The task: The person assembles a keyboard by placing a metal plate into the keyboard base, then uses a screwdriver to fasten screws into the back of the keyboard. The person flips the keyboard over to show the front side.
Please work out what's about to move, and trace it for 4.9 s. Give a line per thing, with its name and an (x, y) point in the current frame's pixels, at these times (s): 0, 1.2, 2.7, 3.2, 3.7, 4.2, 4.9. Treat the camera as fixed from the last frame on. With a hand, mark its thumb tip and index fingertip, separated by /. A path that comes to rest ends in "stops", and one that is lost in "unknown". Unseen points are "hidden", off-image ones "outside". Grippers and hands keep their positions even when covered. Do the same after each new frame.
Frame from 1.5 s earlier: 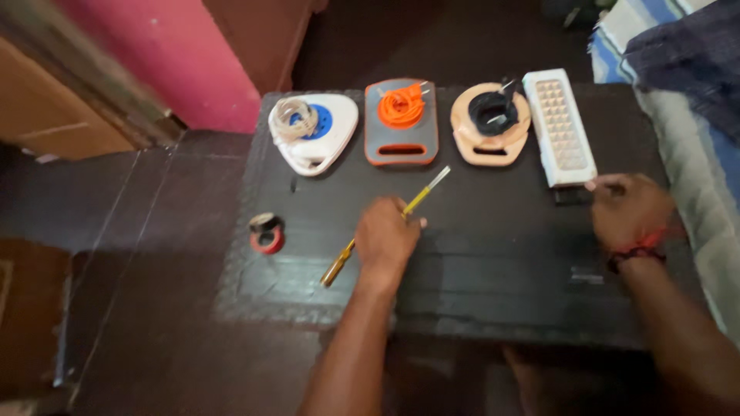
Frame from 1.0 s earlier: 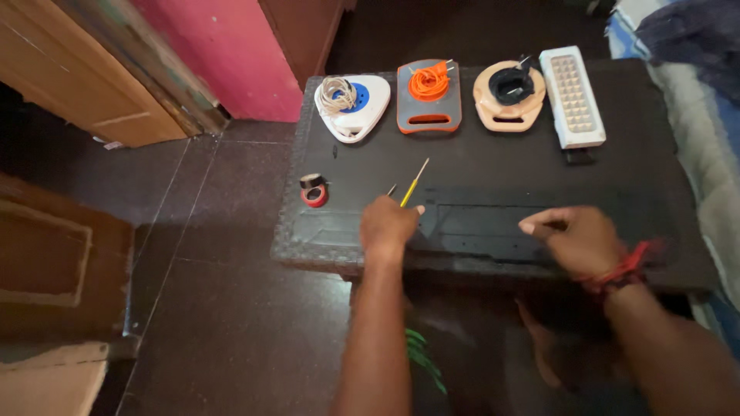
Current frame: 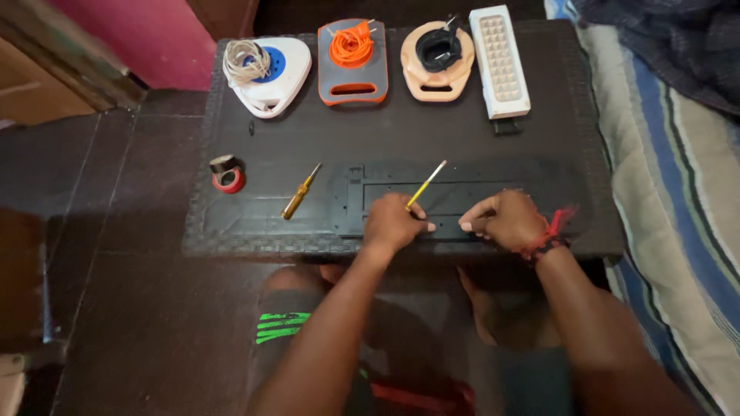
yellow-handled screwdriver: (413, 200) (426, 209) (424, 205) (424, 204) (426, 196) (438, 170) (486, 177)
left hand: (434, 229)/(420, 218) (430, 223)/(417, 218) (426, 217)/(417, 215) (428, 220)/(417, 215) (439, 208)/(425, 210) (418, 163)/(442, 171) (437, 226)/(436, 216)
right hand: (466, 226)/(466, 224) (454, 233)/(451, 228) (457, 227)/(453, 228) (450, 225)/(451, 224) (444, 197)/(439, 173) (431, 190)/(430, 175) (477, 181)/(478, 140)

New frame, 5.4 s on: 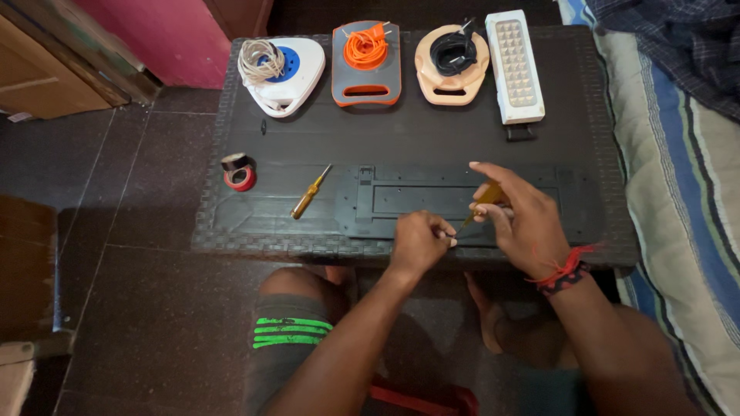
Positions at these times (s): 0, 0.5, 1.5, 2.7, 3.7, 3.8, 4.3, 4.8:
yellow-handled screwdriver: (483, 201) (482, 203) (475, 210) (470, 206) (469, 216) (474, 218) (493, 209) (479, 205)
right hand: (481, 206)/(474, 164) (478, 207)/(472, 166) (468, 216)/(464, 181) (460, 211)/(462, 177) (481, 215)/(449, 190) (491, 217)/(459, 188) (467, 216)/(488, 193) (461, 212)/(477, 196)

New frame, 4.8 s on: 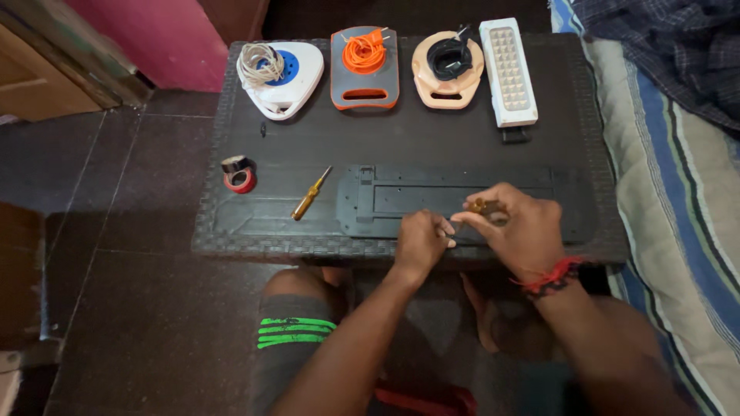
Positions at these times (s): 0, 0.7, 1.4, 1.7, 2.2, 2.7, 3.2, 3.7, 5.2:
yellow-handled screwdriver: (476, 208) (478, 209) (473, 207) (485, 211) (473, 208) (475, 213) (492, 204) (496, 207) (493, 211)
right hand: (459, 215)/(474, 199) (459, 215)/(471, 201) (457, 212)/(464, 198) (457, 216)/(479, 181) (454, 213)/(466, 202) (479, 210)/(459, 180) (468, 209)/(489, 187) (481, 209)/(483, 199) (471, 215)/(487, 180)

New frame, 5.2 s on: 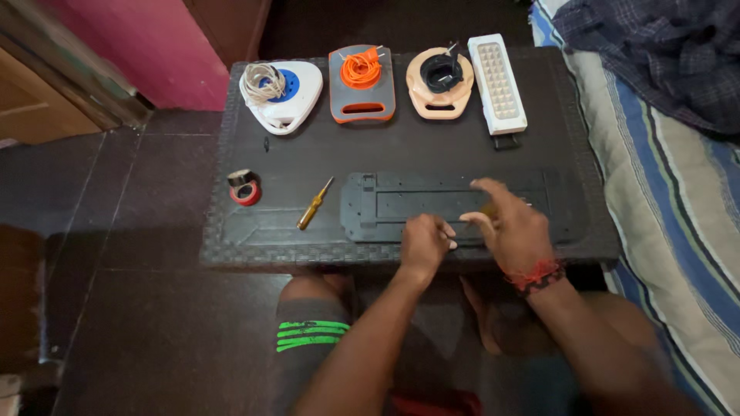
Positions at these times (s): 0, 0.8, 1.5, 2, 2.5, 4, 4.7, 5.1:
yellow-handled screwdriver: (487, 211) (477, 206) (498, 189) (431, 148) (357, 147) (357, 192) (361, 176) (415, 174)
left hand: (447, 233)/(450, 231) (453, 238)/(449, 230) (482, 209)/(478, 200) (440, 168)/(435, 171) (374, 166)/(359, 177) (376, 230)/(361, 235) (362, 204)/(350, 195) (412, 203)/(393, 170)
right hand: (467, 216)/(480, 183) (460, 210)/(478, 200) (499, 175)/(510, 178) (554, 128)/(550, 136) (537, 129)/(534, 128) (431, 198)/(428, 198) (516, 195)/(511, 195) (507, 202)/(506, 206)

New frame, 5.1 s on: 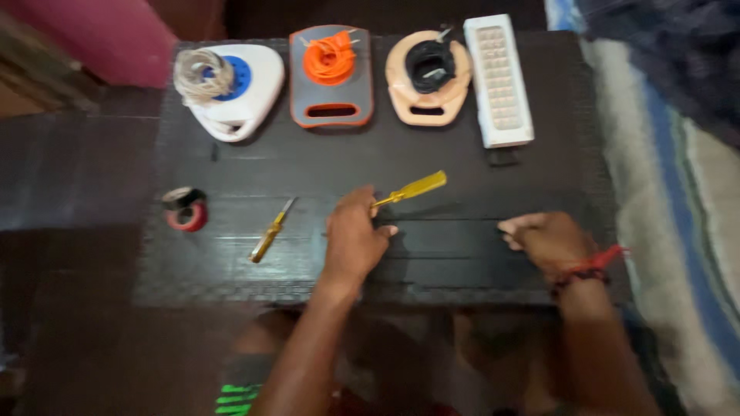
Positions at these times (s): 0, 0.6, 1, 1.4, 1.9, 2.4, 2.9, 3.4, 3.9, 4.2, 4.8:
yellow-handled screwdriver: (400, 194) (367, 170) (313, 156) (302, 161) (356, 193) (365, 191) (398, 194) (400, 199) (396, 201) (390, 198) (379, 225)
left hand: (395, 228)/(375, 189) (374, 202)/(357, 186) (340, 185)/(338, 178) (334, 188)/(329, 192) (367, 229)/(346, 218) (367, 229)/(352, 221) (406, 233)/(381, 234) (407, 237)/(384, 231) (401, 236)/(381, 227) (398, 238)/(374, 233) (383, 258)/(351, 260)
right hand: (509, 225)/(507, 227) (461, 227)/(457, 229) (423, 228)/(417, 226) (409, 221)/(406, 217) (394, 224)/(391, 220) (490, 206)/(488, 207) (505, 228)/(503, 226) (444, 233)/(441, 228) (422, 231)/(416, 224) (427, 224)/(420, 220) (430, 203)/(421, 208)

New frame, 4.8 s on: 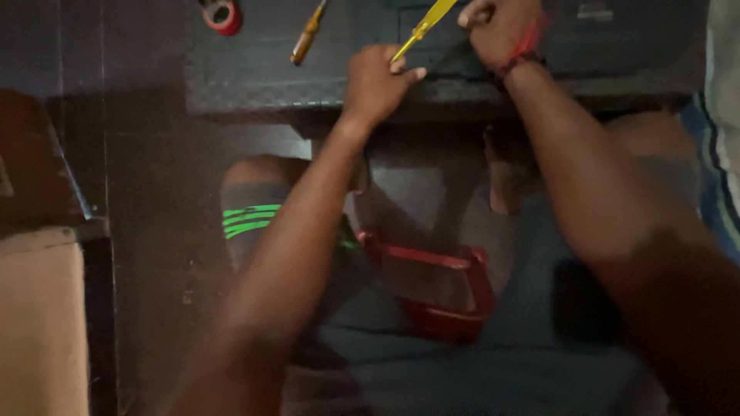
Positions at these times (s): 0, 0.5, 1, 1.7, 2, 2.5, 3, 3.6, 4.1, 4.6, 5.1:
yellow-handled screwdriver: (420, 31) (346, 10) outside outside outside outside outside outside outside outside outside
left hand: (422, 74)/(389, 76) (366, 9)/(356, 36) outside (450, 18)/(446, 12) (440, 36)/(445, 27) (450, 44)/(448, 37) (451, 49)/(447, 41) stops
right hand: (477, 12)/(466, 20) (465, 17)/(465, 30) (462, 46)/(462, 51) outside outside outside outside outside outside outside outside

